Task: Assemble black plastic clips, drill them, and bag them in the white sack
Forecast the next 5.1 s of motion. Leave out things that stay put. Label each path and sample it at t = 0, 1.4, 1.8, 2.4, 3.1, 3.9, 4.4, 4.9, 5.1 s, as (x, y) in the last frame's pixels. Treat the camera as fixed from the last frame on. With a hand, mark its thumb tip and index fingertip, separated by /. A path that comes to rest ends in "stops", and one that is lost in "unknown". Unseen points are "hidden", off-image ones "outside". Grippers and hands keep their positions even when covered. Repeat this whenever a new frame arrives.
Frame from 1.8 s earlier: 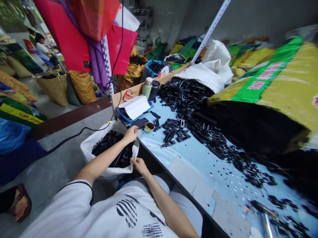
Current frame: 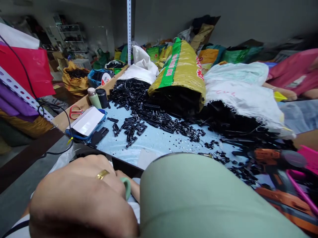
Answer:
open white sack of assembled clips: hidden hidden (101, 173) (98, 172) (96, 174) hidden hidden (83, 140) (83, 140)
green thermos bottle: hidden hidden (195, 128) (95, 97) stops

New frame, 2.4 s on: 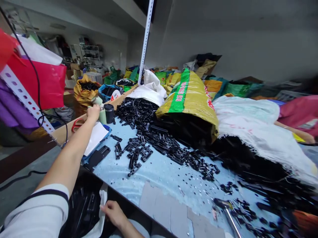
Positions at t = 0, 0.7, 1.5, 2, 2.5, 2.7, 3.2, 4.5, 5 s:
open white sack of assembled clips: (87, 208) (87, 208) hidden hidden (92, 190) stops
black slotted link with ball end: hidden hidden hidden hidden hidden hidden (157, 168) (149, 185) (149, 185)
left hand: (97, 107)/(98, 108) (102, 113)/(101, 109) (132, 104)/(127, 102) (136, 107)/(130, 101) (139, 123)/(135, 121) (140, 124)/(136, 122) (157, 169)/(155, 167) (143, 193)/(146, 181) unknown

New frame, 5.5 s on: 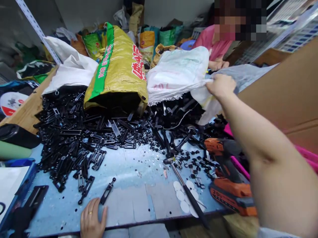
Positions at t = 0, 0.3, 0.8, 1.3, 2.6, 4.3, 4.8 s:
white woven sack marked 702: (179, 76) (180, 81) (178, 90) stops
black plastic clip housing: hidden hidden hidden hidden (124, 204) (117, 205) (101, 219)
right hand: (209, 78)/(218, 82) (166, 105)/(173, 103) (160, 129)/(164, 119) unknown

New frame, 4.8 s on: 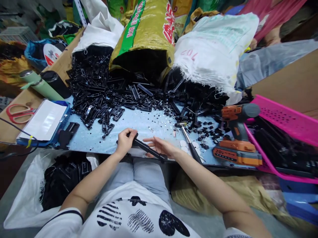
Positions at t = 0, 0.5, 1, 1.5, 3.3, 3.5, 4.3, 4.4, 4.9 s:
black plastic clip housing: (127, 139) (127, 142) (127, 142) (128, 143) (139, 140) stops
long black plastic clip arm: (152, 151) (145, 151) (144, 148) (145, 146) (158, 146) stops
left hand: (138, 129)/(138, 133) (141, 145)/(142, 140) (142, 153)/(139, 138) (142, 151)/(140, 141) (128, 135)/(126, 136) (126, 134)/(125, 136) (128, 136)/(127, 137) (129, 137)/(129, 137) (127, 140)/(129, 136)
right hand: (149, 144)/(140, 142) (151, 154)/(154, 151) (148, 150)/(151, 147) (149, 148)/(152, 144) unknown

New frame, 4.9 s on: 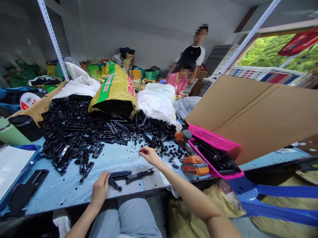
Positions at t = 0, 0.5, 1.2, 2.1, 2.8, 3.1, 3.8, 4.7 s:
black plastic clip housing: (120, 175) (120, 172) (119, 175) (134, 209) (119, 149) (114, 151) stops
black plastic clip housing: hidden hidden hidden hidden hidden (123, 129) (131, 167) (132, 168)
left hand: (109, 174)/(111, 170) (108, 174)/(109, 170) (130, 178)/(129, 168) (123, 222)/(136, 209) (116, 146)/(112, 140) (90, 129)/(88, 127) (85, 135)/(84, 137) (113, 177)/(113, 170)
right hand: (139, 151)/(139, 150) (131, 165)/(131, 166) (133, 180)/(129, 169) (122, 203)/(116, 195) (121, 125)/(121, 123) (120, 132)/(122, 128) (133, 168)/(133, 154) (140, 162)/(140, 151)

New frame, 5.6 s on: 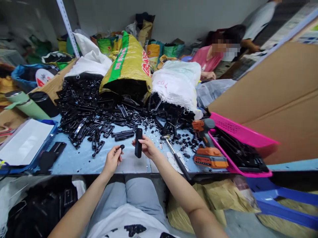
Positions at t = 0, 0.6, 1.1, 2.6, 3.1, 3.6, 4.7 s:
black plastic clip housing: (139, 143) (130, 155) (131, 147) (129, 155) (130, 154) (125, 153) (132, 152)
black slotted link with ball end: (121, 149) (115, 148) (124, 149) hidden (122, 169) hidden (123, 163)
long black plastic clip arm: hidden hidden hidden (161, 105) (149, 132) (137, 162) (141, 155)
left hand: (122, 148)/(122, 147) (116, 149)/(116, 146) (124, 151)/(125, 144) (123, 155)/(127, 151) (127, 155)/(130, 151) (130, 154)/(132, 149) (148, 128)/(149, 125)
right hand: (138, 140)/(137, 137) (133, 158)/(131, 151) (130, 152)/(126, 142) (168, 100)/(165, 98) outside (140, 162)/(142, 159) (143, 158)/(144, 155)

